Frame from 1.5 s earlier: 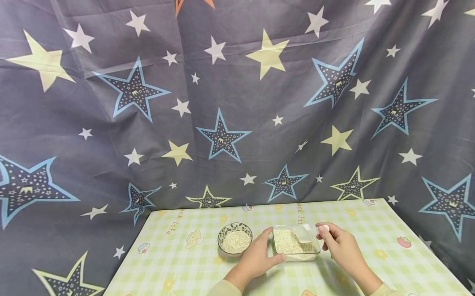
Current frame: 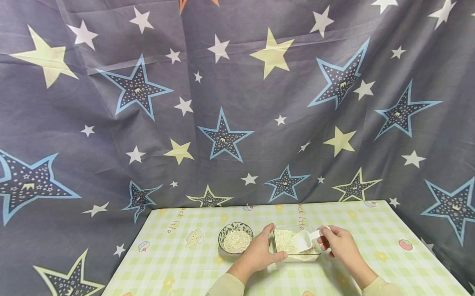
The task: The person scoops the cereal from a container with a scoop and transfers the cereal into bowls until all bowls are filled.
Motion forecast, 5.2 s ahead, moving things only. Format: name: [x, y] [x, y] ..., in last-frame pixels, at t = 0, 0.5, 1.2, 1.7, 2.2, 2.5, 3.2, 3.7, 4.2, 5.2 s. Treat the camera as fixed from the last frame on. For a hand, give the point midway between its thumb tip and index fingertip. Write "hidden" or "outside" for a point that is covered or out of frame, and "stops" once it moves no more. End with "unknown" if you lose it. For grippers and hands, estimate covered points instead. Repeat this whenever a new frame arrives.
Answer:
white translucent plastic scoop: [305, 239] [303, 240] [301, 240] [300, 240] [312, 227] [309, 223] [309, 221] [292, 216] [277, 213] [252, 215]
left hand: [274, 237] [274, 237] [276, 238] [276, 238] [275, 238] [276, 238] [244, 227] [232, 233] [231, 234] [228, 234]
right hand: [312, 228] [311, 232] [309, 233] [311, 233] [327, 229] [324, 227] [323, 223] [307, 214] [293, 210] [265, 209]

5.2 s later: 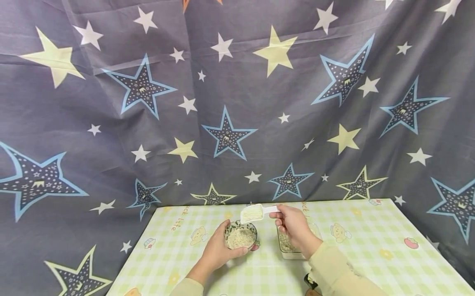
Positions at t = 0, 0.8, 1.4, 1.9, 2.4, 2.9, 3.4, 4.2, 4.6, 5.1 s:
white translucent plastic scoop: [255, 213] [244, 220] [246, 217] [248, 216] [246, 222] [246, 223] [248, 221] [316, 222] [322, 226] [319, 229]
left hand: [232, 232] [232, 231] [232, 232] [232, 232] [232, 232] [232, 232] [233, 232] [233, 232] [244, 227] [271, 234]
right hand: [269, 207] [253, 211] [252, 208] [251, 210] [247, 225] [246, 229] [252, 222] [332, 219] [337, 222] [333, 223]

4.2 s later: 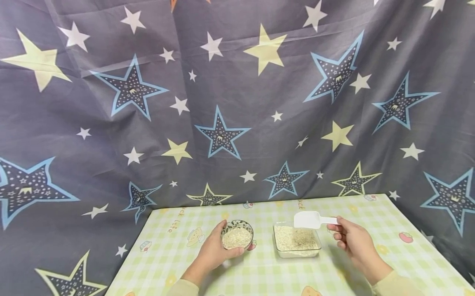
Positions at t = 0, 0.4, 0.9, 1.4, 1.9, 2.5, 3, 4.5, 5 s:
white translucent plastic scoop: [312, 220] [317, 223] [314, 227] [311, 230] [309, 231] [309, 229] [307, 226] [293, 225] [296, 234]
left hand: [229, 232] [239, 227] [266, 233] [273, 235] stops
right hand: [327, 216] [332, 219] [328, 220] [323, 222] [321, 222] [320, 220] [313, 215] [295, 215] [302, 225]

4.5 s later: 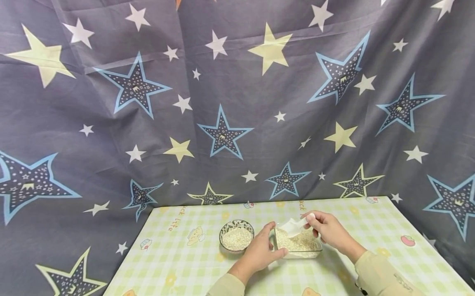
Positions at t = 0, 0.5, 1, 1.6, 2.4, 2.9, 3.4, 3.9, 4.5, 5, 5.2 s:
white translucent plastic scoop: [295, 226] [297, 235] [297, 237] [310, 224] [309, 220] [295, 213] [278, 212] [265, 212] [260, 213] [253, 215] [251, 216]
left hand: [274, 234] [274, 234] [274, 234] [275, 234] [252, 224] [229, 229] [228, 231] stops
right hand: [296, 216] [303, 226] [307, 231] [325, 226] [324, 221] [310, 211] [292, 208] [279, 207] [273, 206] [265, 209] [263, 209]

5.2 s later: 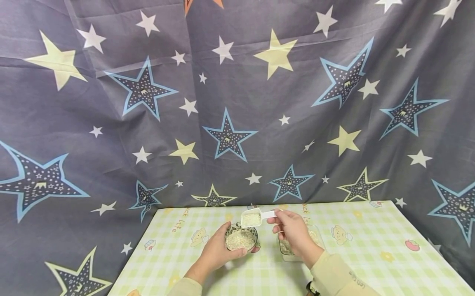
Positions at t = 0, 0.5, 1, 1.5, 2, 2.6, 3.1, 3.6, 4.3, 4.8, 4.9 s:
white translucent plastic scoop: [255, 217] [252, 219] [251, 220] [252, 220] [252, 220] [249, 231] [248, 231] [250, 228] [252, 230] [267, 220] [271, 218]
right hand: [267, 211] [261, 211] [259, 212] [259, 213] [255, 221] [250, 238] [249, 239] [251, 237] [256, 234] [273, 223] [278, 220]

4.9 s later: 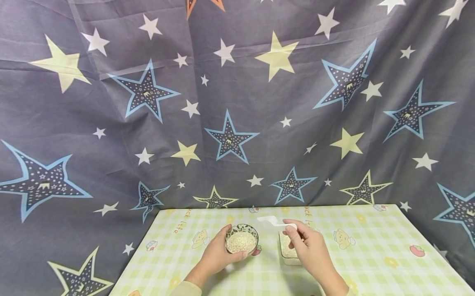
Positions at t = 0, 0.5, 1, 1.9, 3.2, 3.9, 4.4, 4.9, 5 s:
white translucent plastic scoop: [272, 220] [295, 216] [302, 216] [312, 220] [311, 238] [315, 237] [306, 242] stops
left hand: [233, 237] [233, 237] [246, 235] [272, 239] [279, 239] stops
right hand: [278, 223] [300, 213] [313, 210] [324, 214] [314, 226] [314, 229] [317, 232] [321, 235] [323, 235]

